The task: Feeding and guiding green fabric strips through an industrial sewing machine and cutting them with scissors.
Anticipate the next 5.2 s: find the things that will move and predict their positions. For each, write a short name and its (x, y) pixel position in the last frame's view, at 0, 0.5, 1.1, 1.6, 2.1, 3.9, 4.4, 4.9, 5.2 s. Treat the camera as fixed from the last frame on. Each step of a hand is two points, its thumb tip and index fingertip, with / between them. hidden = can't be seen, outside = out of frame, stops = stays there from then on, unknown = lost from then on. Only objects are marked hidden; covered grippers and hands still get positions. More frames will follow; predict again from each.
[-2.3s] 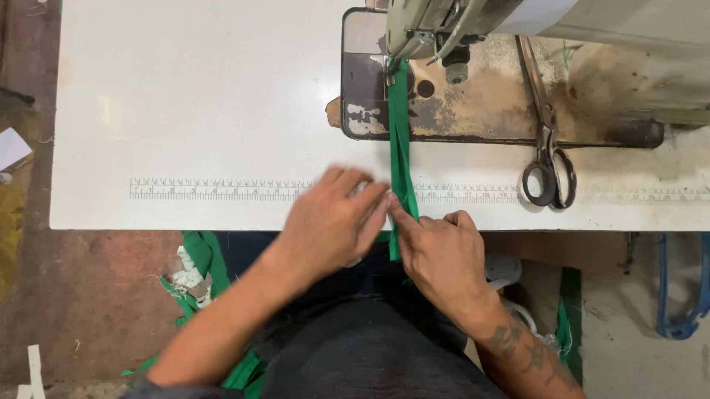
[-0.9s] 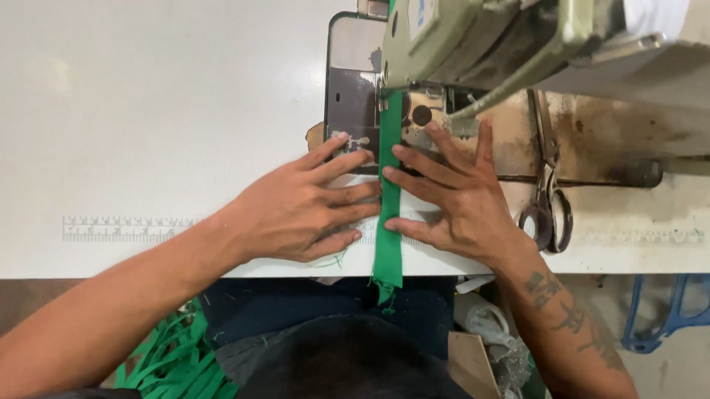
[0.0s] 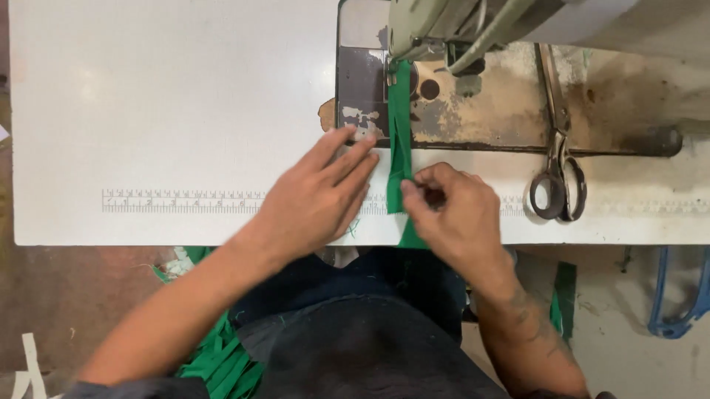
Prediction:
green fabric strip: (399, 144) (397, 156) (400, 152) (401, 151) (400, 147) (388, 71) outside outside outside
green fabric strip: hidden hidden hidden hidden hidden (408, 218) (409, 203) (411, 175) (411, 172)
large metal scissors: (557, 135) (557, 135) (557, 135) (557, 135) (557, 135) (557, 135) (557, 135) (557, 135) (568, 150)
left hand: (376, 189)/(384, 155) (387, 210)/(363, 185) (382, 199)/(376, 186) (392, 222)/(389, 206) (392, 248)/(396, 209) unknown
right hand: (404, 187)/(415, 185) (412, 186)/(420, 180) (412, 188)/(421, 184) (411, 196)/(418, 188) (395, 209)/(404, 195) (389, 181)/(386, 136) (382, 149)/(396, 98) (519, 72)/(542, 91) (525, 64)/(544, 88)

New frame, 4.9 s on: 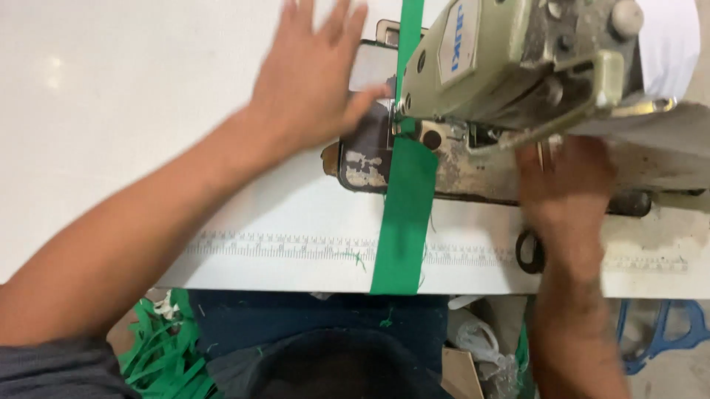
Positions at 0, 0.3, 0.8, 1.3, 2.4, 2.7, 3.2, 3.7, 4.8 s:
green fabric strip: (405, 216) (405, 214) (408, 217) (415, 210) (298, 246) (396, 277) (361, 224) (370, 254) (369, 243)
large metal scissors: (535, 211) (555, 207) (487, 157) (478, 143) (565, 192) stops
right hand: (517, 131)/(536, 151) (519, 121)/(535, 144) (450, 143)/(476, 172) (435, 151)/(458, 143) (425, 290)/(416, 261) (530, 329)/(519, 297) (370, 285)/(382, 266) (364, 305)/(378, 285) (387, 278)/(382, 259)

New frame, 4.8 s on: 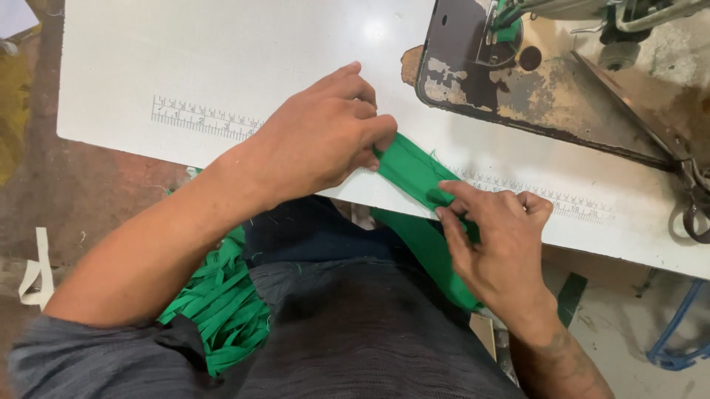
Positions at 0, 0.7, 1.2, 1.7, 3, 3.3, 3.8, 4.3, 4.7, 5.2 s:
green fabric strip: (422, 180) (412, 174) (408, 172) (442, 206) (406, 204) (415, 208) (420, 202) (441, 201) (445, 201) (450, 199)
left hand: (374, 164)/(371, 147) (370, 168)/(385, 137) (367, 171)/(378, 139) (341, 6)/outside (397, 209)/(392, 166) (417, 211)/(413, 163) (416, 199)/(427, 160) (439, 198)/(453, 154) (443, 195)/(457, 154) (456, 192)/(455, 162)
right hand: (441, 211)/(440, 189) (434, 203)/(388, 183) (433, 205)/(385, 180) (401, 151)/(370, 106) (426, 252)/(422, 244) (426, 247)/(418, 235) (414, 207)/(450, 168) (432, 213)/(462, 153) (430, 211)/(466, 150) (433, 212)/(467, 145)

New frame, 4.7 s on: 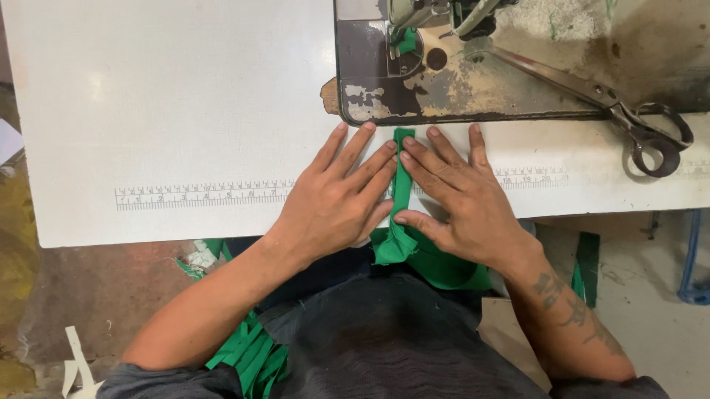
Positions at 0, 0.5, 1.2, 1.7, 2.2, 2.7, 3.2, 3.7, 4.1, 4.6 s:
green fabric strip: (402, 205) (403, 202) (401, 178) (403, 165) (405, 173) (407, 172) (411, 170) (410, 166) (411, 167) (406, 171)
left hand: (399, 200)/(399, 160) (404, 196)/(396, 168) (392, 128)/(391, 115) (396, 100)/(395, 94) (398, 107)/(393, 97) (395, 131)/(389, 98) (403, 228)/(398, 209) (409, 235)/(404, 222) (393, 187)/(403, 163) (394, 208)/(404, 168)
right hand: (395, 218)/(402, 155) (396, 218)/(401, 150) (399, 159)/(396, 89) (401, 137)/(399, 69) (404, 138)/(399, 70) (406, 178)/(433, 130) (417, 224)/(404, 190) (421, 227)/(396, 192) (420, 226)/(396, 194) (411, 256)/(402, 223)

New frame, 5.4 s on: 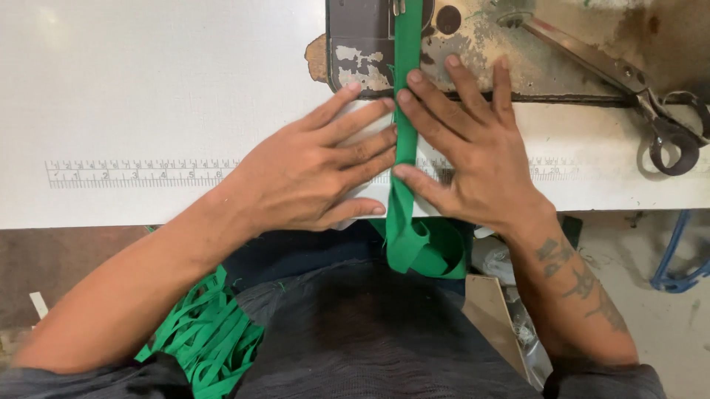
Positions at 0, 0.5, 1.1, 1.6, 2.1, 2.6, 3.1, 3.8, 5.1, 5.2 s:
green fabric strip: (404, 155) (407, 125) (413, 143) (407, 163) (404, 144) (405, 150) (402, 148) (402, 145) (417, 128) (410, 139)
left hand: (388, 214)/(397, 149) (385, 177)/(392, 111) (392, 120)/(404, 62) (396, 215)/(389, 186) (393, 218)/(392, 199) (381, 181)/(399, 139) (383, 202)/(398, 146) (374, 200)/(396, 160) (380, 120)/(397, 72) (390, 112)/(399, 67)
right hand: (389, 172)/(400, 96) (397, 141)/(401, 63) (390, 169)/(436, 105) (407, 208)/(418, 164) (409, 212)/(388, 169) (399, 232)/(390, 172) (396, 157)/(399, 102) (395, 164)/(401, 104) (400, 143)/(438, 78) (395, 173)/(433, 114)

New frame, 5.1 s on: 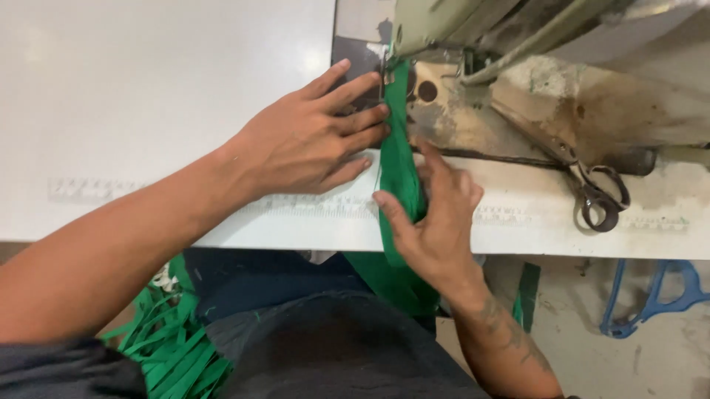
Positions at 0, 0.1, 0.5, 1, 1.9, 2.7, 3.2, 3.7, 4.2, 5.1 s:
green fabric strip: (399, 177) (394, 187) (392, 195) (388, 185) (389, 168) (388, 182) (391, 171) (389, 160) (391, 172) (393, 174)
left hand: (368, 169)/(383, 131) (377, 163)/(386, 127) (381, 243)/(375, 214) (373, 250)/(373, 234) (363, 218)/(389, 180) (364, 217)/(383, 182) (359, 210)/(383, 181) (354, 186)/(381, 162) (373, 167)/(387, 137) (374, 242)/(380, 219)
right hand: (386, 189)/(418, 139) (380, 214)/(414, 167) (395, 242)/(405, 204) (388, 247)/(370, 212) (391, 179)/(389, 135) (401, 242)/(405, 223) (384, 189)/(385, 134) (378, 188)/(380, 121) (378, 206)/(407, 196) (391, 237)/(375, 196)

